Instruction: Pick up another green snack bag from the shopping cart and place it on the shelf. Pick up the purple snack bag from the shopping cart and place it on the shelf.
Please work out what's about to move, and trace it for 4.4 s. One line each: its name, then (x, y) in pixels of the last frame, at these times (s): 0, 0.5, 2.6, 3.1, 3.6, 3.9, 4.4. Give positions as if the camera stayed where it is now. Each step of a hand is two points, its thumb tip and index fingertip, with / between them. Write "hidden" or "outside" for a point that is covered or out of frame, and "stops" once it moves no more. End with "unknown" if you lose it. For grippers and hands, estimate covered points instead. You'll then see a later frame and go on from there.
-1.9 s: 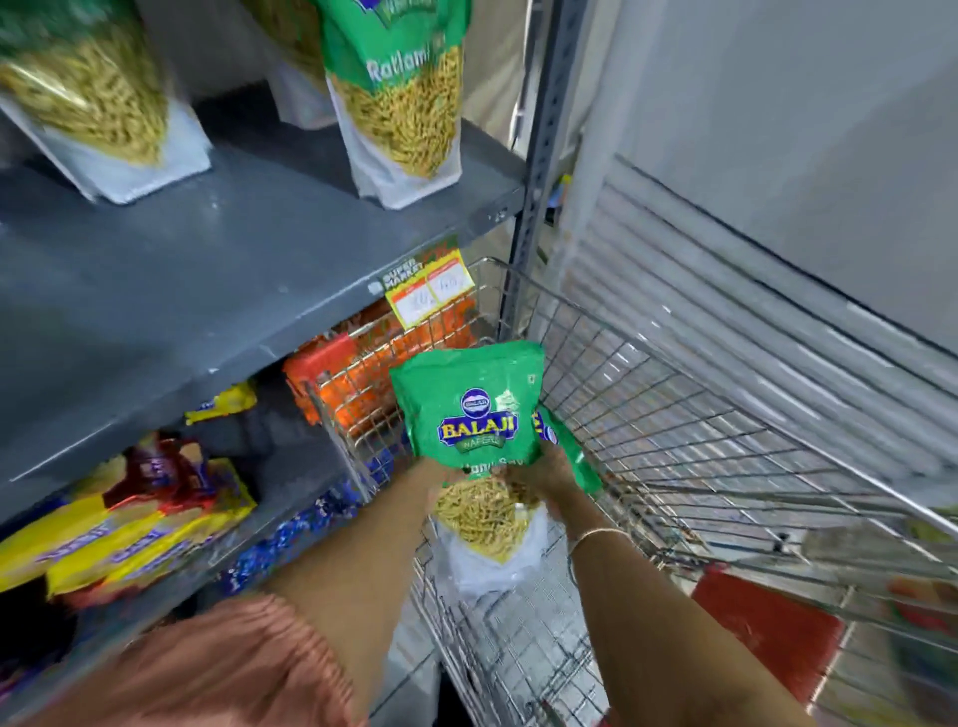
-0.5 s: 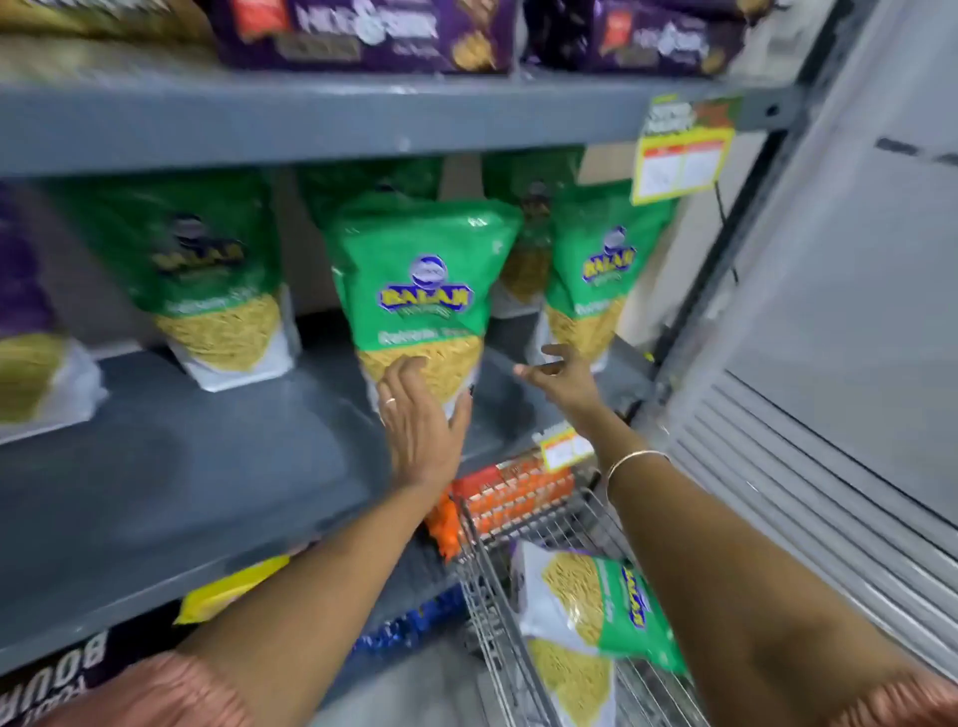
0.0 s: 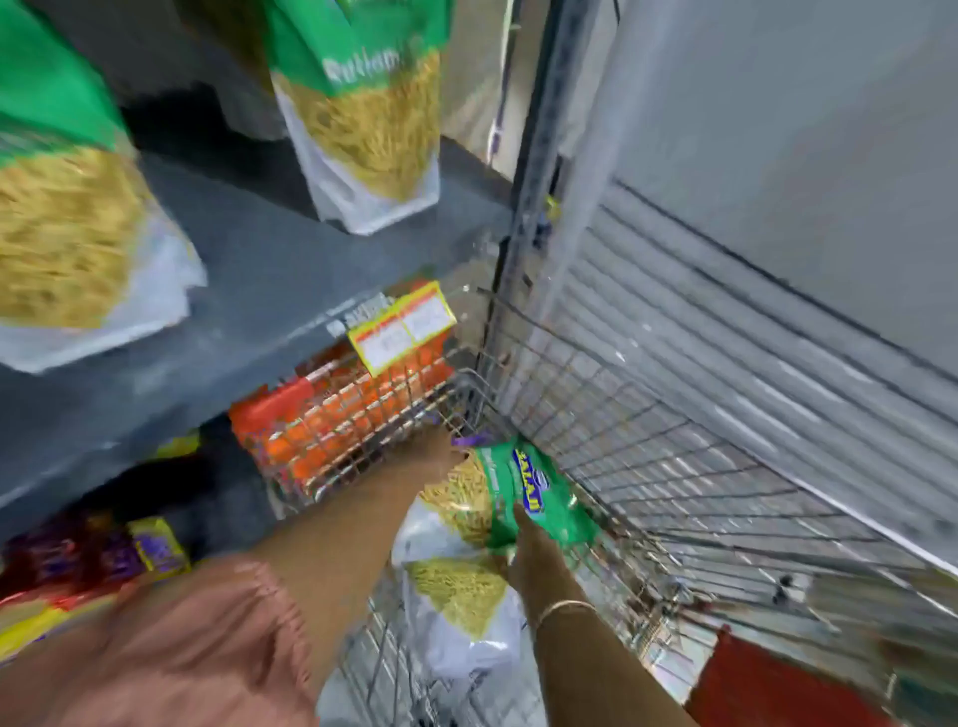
green Balaji Ratlami Sev bag: (524, 507) (494, 510) hidden hidden hidden hidden hidden
purple Balaji Aloo Sev bag: (461, 597) (461, 597) (461, 597) (461, 544) (473, 540) (495, 473) outside

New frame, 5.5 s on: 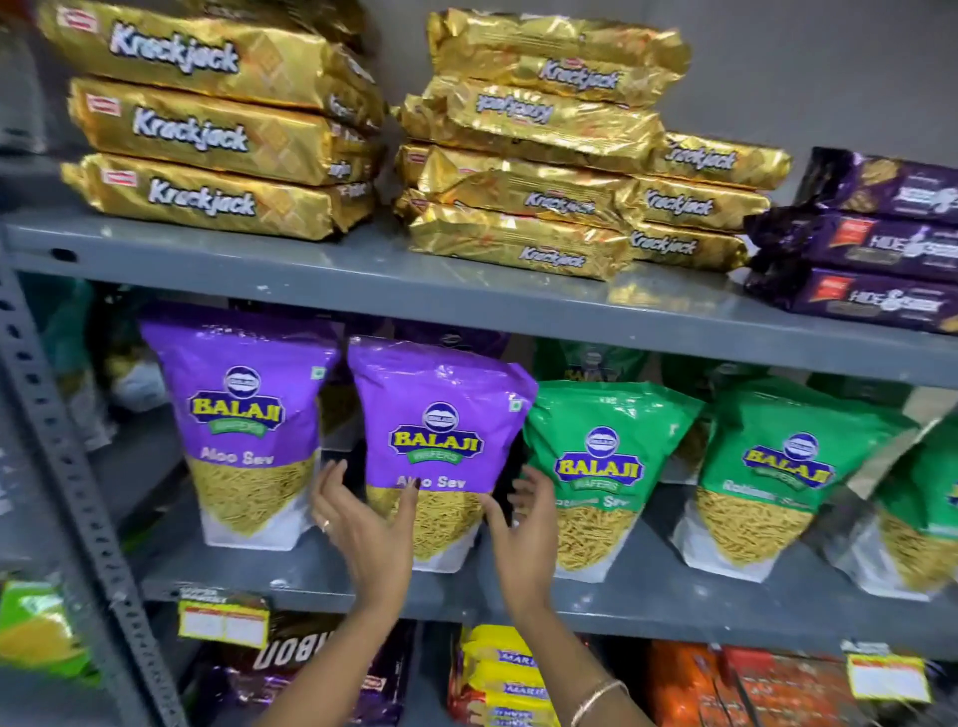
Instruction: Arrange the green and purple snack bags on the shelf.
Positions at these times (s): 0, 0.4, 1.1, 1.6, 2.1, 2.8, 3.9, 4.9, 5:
green Balaji Ratlami Sev bag: (775, 480) (775, 480) (775, 480) (800, 479) (773, 475) (781, 487) (797, 489) stops
green Balaji Ratlami Sev bag: (597, 478) (587, 476) (620, 480) (613, 473) (613, 473) (613, 473) (629, 472) stops
left hand: (418, 484)/(357, 470) (566, 552)/(522, 492) (596, 558)/(556, 520) (736, 613)/(677, 547) (746, 558)/(688, 524) (761, 572)/(712, 523) (597, 553)/(561, 519) (431, 536)/(391, 505) (429, 537)/(388, 506)
right hand: (477, 493)/(516, 469) (592, 532)/(620, 509) (638, 377)/(632, 372) (801, 386)/(812, 364) (839, 391)/(838, 376) (791, 557)/(811, 533) (626, 553)/(643, 528) (448, 547)/(467, 517) (446, 547)/(465, 519)

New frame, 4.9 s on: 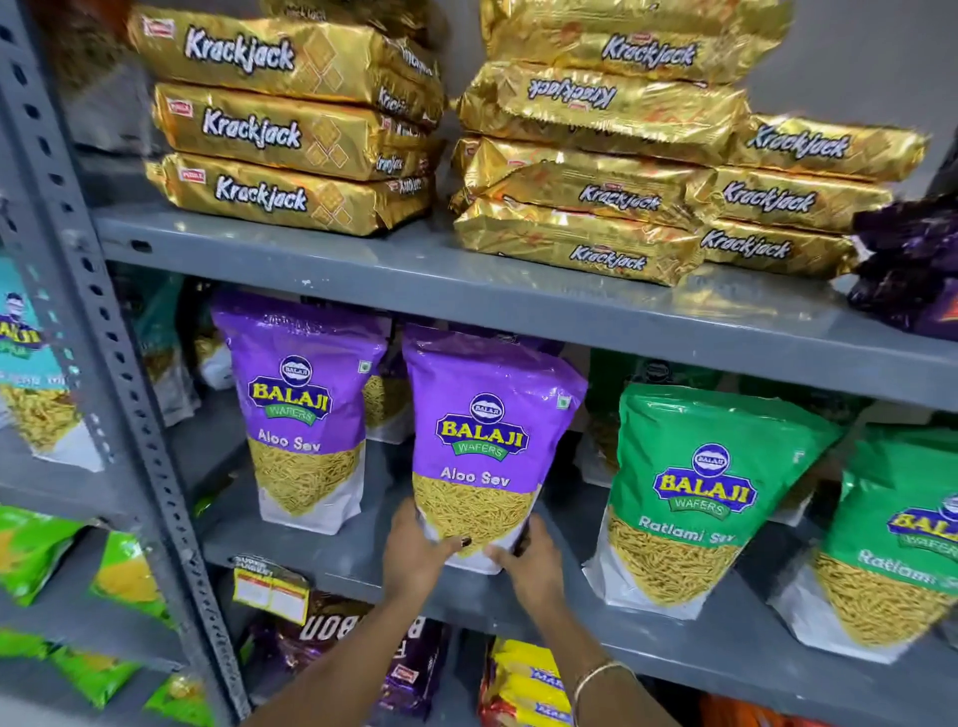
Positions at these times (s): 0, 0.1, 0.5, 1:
green Balaji Ratlami Sev bag: (696, 499) (696, 499) (696, 499) (676, 496)
left hand: (466, 541)/(429, 504) (464, 541)/(426, 504) (531, 574)/(482, 535) (636, 586)/(604, 558)
right hand: (482, 554)/(505, 526) (480, 554)/(503, 527) (583, 576)/(606, 576) (669, 600)/(697, 570)

